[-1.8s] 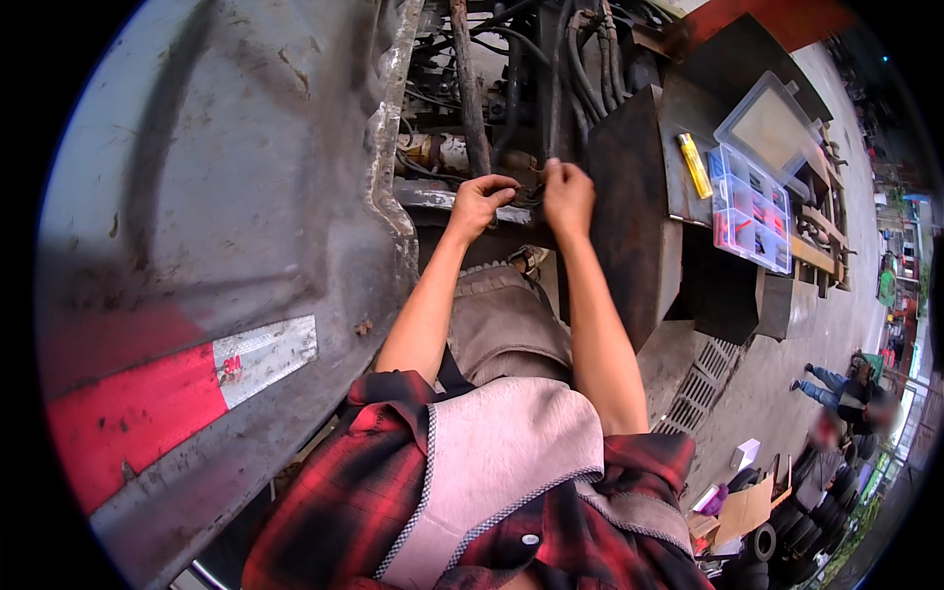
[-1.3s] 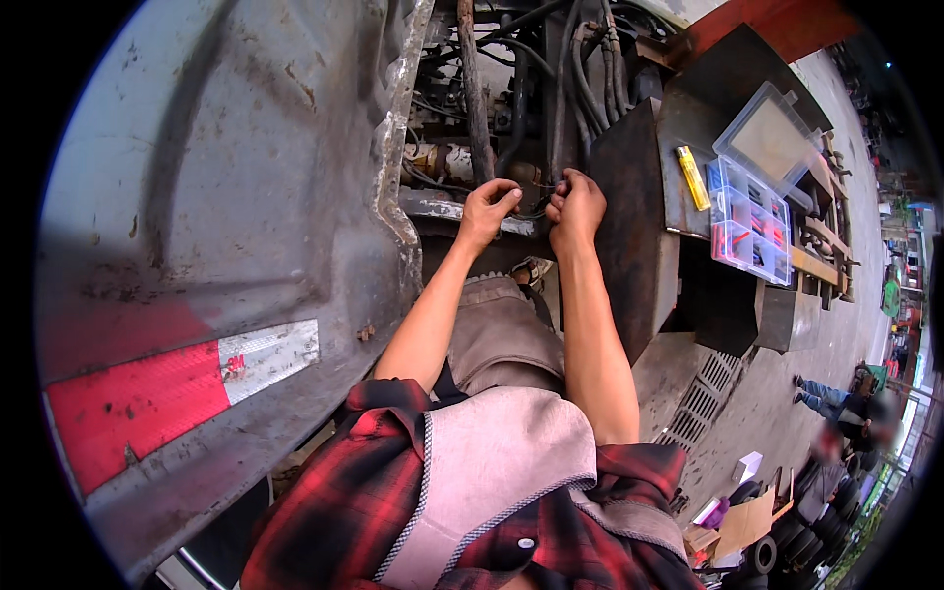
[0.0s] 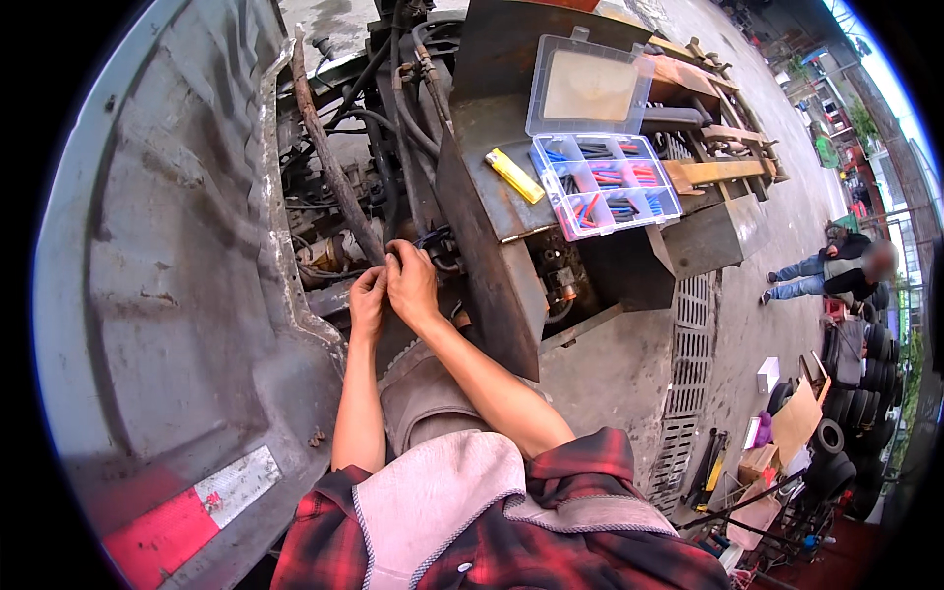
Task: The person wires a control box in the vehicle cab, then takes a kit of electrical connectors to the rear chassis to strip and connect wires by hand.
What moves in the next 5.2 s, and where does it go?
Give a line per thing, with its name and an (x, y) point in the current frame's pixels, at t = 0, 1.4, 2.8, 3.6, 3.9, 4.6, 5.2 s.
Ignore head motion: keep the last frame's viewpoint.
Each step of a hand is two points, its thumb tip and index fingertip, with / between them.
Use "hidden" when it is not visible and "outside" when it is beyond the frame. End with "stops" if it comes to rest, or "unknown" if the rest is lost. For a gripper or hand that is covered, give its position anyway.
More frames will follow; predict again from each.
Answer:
black heat-shrink tube: hidden (645, 192) (408, 248) (399, 249) (395, 259) hidden hidden
left hand: (386, 271)/(392, 267) (366, 279)/(373, 273) (385, 269)/(383, 254) (394, 269)/(393, 259) (394, 271)/(392, 260) (401, 276)/(398, 265) (402, 284)/(401, 275)
right hand: (392, 254)/(396, 244) (686, 184)/(672, 169) (415, 250)/(412, 245) (406, 237)/(403, 238) (400, 243)/(399, 243) (394, 260)/(396, 257) (397, 264)/(401, 258)

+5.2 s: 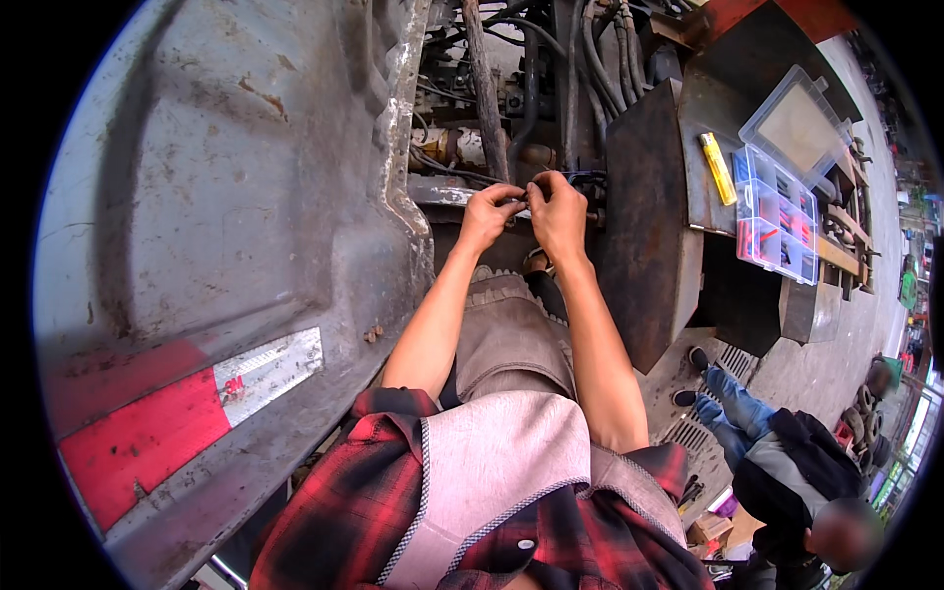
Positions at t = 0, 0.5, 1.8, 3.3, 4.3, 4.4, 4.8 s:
black cable with thin wire ends: (525, 195) (521, 198) (519, 203) (535, 196) (537, 182) (537, 184) (544, 174)
left hand: (520, 206)/(523, 197) (520, 213)/(524, 207) (522, 214)/(522, 200) (524, 203)/(531, 194) (530, 189)/(534, 181) (530, 189)/(533, 181) (535, 180)/(535, 178)
right hand: (533, 186)/(538, 182) (526, 195)/(532, 191) (530, 212)/(531, 209) (542, 192)/(549, 199) (543, 177)/(547, 184) (543, 177)/(547, 184) (568, 166)/(574, 161)

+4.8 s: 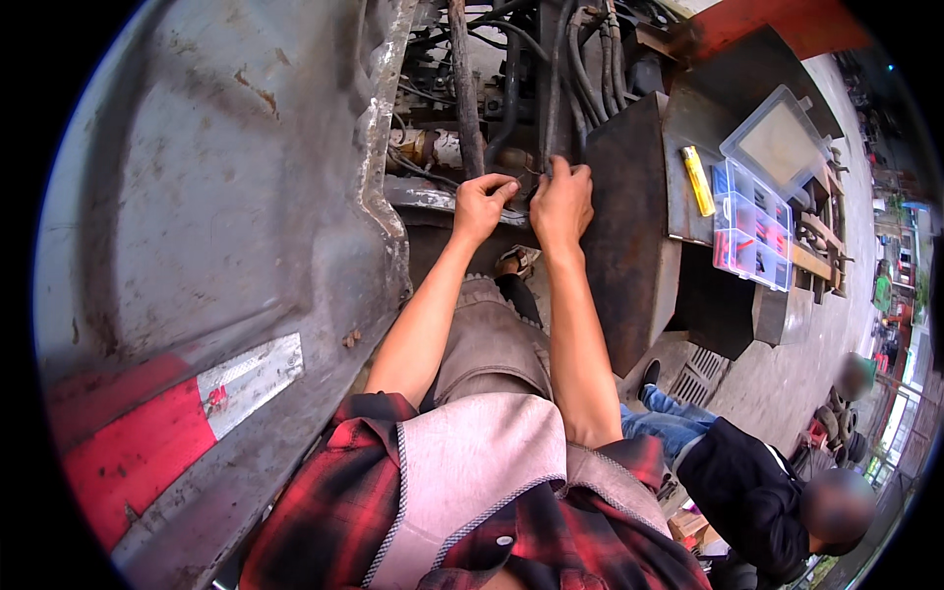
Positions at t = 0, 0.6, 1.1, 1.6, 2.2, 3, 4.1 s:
black cable with thin wire ends: (524, 180) (538, 170) (541, 171) (541, 175) (540, 171) (540, 173) (516, 179)
left hand: (515, 186)/(515, 183) (533, 170)/(534, 170) (537, 172)/(537, 169) (537, 175)/(537, 171) (535, 178)/(536, 172) (536, 183)/(538, 176) (513, 187)/(519, 182)
right hand: (549, 173)/(554, 168) (545, 176)/(547, 175) (547, 175)/(550, 176) (547, 179)/(550, 178) (545, 172)/(551, 169) (549, 180)/(548, 172) (529, 186)/(534, 185)

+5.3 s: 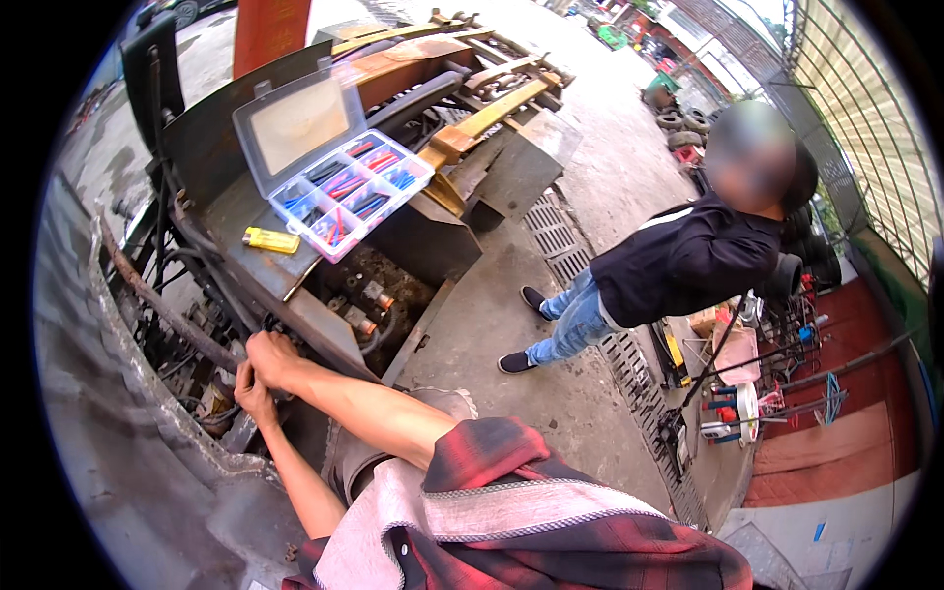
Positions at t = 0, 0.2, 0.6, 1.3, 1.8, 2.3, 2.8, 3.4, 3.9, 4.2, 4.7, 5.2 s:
black cable with thin wire ends: (249, 363) (252, 362) (265, 353) (262, 354) (263, 352) (260, 351) (264, 359) (257, 348) (257, 344) stops
right hand: (261, 363)/(263, 354) (257, 365)/(261, 361) (271, 344)/(277, 349) (263, 352)/(263, 347) (267, 356)/(265, 349) (261, 351)/(261, 347) (263, 351)/(266, 347) (264, 340)/(261, 342) (263, 338)/(259, 335) (257, 343)/(248, 338) stops

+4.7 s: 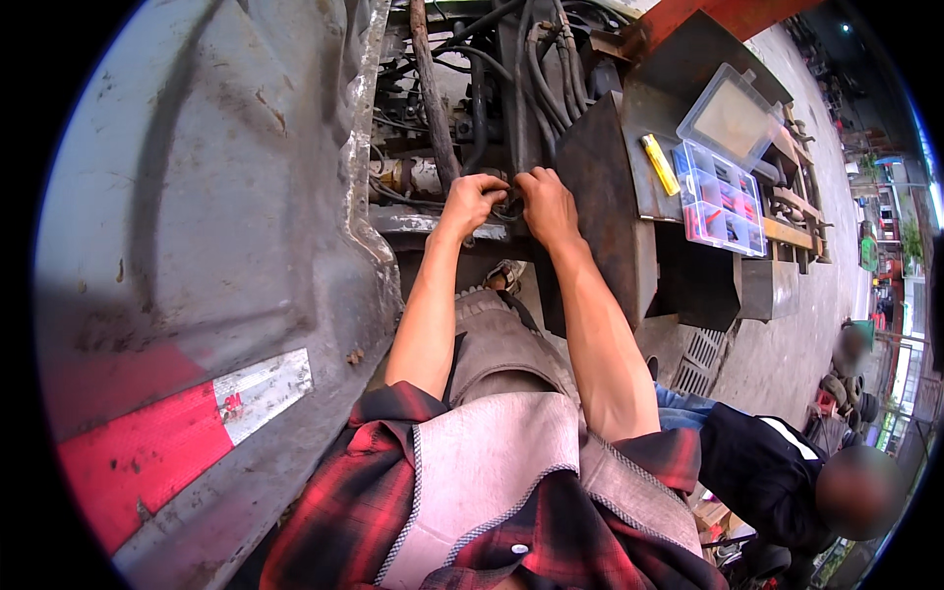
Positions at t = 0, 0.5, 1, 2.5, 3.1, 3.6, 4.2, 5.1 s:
yellow lighter: (661, 164) (661, 164) (661, 164) (661, 164) (661, 164) (661, 164) (654, 151) (523, 257)
black cable with thin wire ends: (510, 187) (515, 185) (515, 191) (495, 201) (489, 206) (496, 214) (499, 209) (499, 207)
left hand: (503, 193)/(505, 185) (509, 192)/(510, 184) (510, 196)/(509, 188) (509, 186)/(505, 189) (503, 187)/(500, 194) (501, 206)/(498, 202) (492, 218)/(491, 207) (499, 205)/(495, 206)
right hand: (530, 193)/(523, 187) (525, 187)/(522, 184) (524, 199)/(520, 191) (478, 202)/(480, 202) (476, 210)/(477, 208) (486, 232)/(494, 221) (666, 175)/(672, 163) (518, 258)/(520, 252)

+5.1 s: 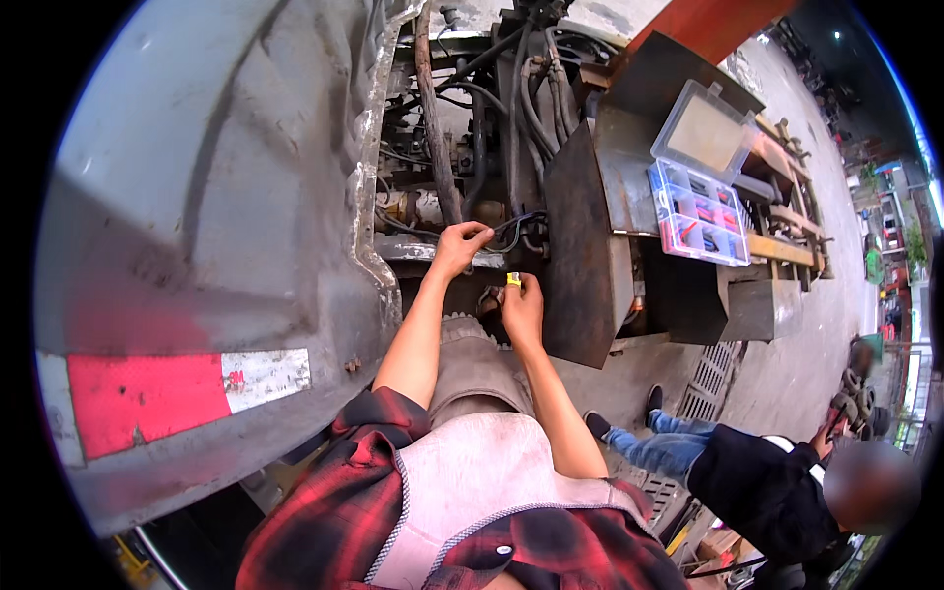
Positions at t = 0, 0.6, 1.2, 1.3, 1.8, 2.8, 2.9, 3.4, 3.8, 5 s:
yellow lighter: (513, 280) (477, 253) (477, 250) (484, 248) (485, 248) (488, 249) stops
black cable with thin wire ends: (491, 235) (463, 239) stops
left hand: (490, 232)/(488, 234) (458, 219)/(461, 221) stops
right hand: (508, 281)/(511, 276) (467, 243)/(476, 246) (467, 242)/(477, 242) (472, 239)/(480, 243) (476, 239)/(482, 244) (481, 238)/(486, 244) stops

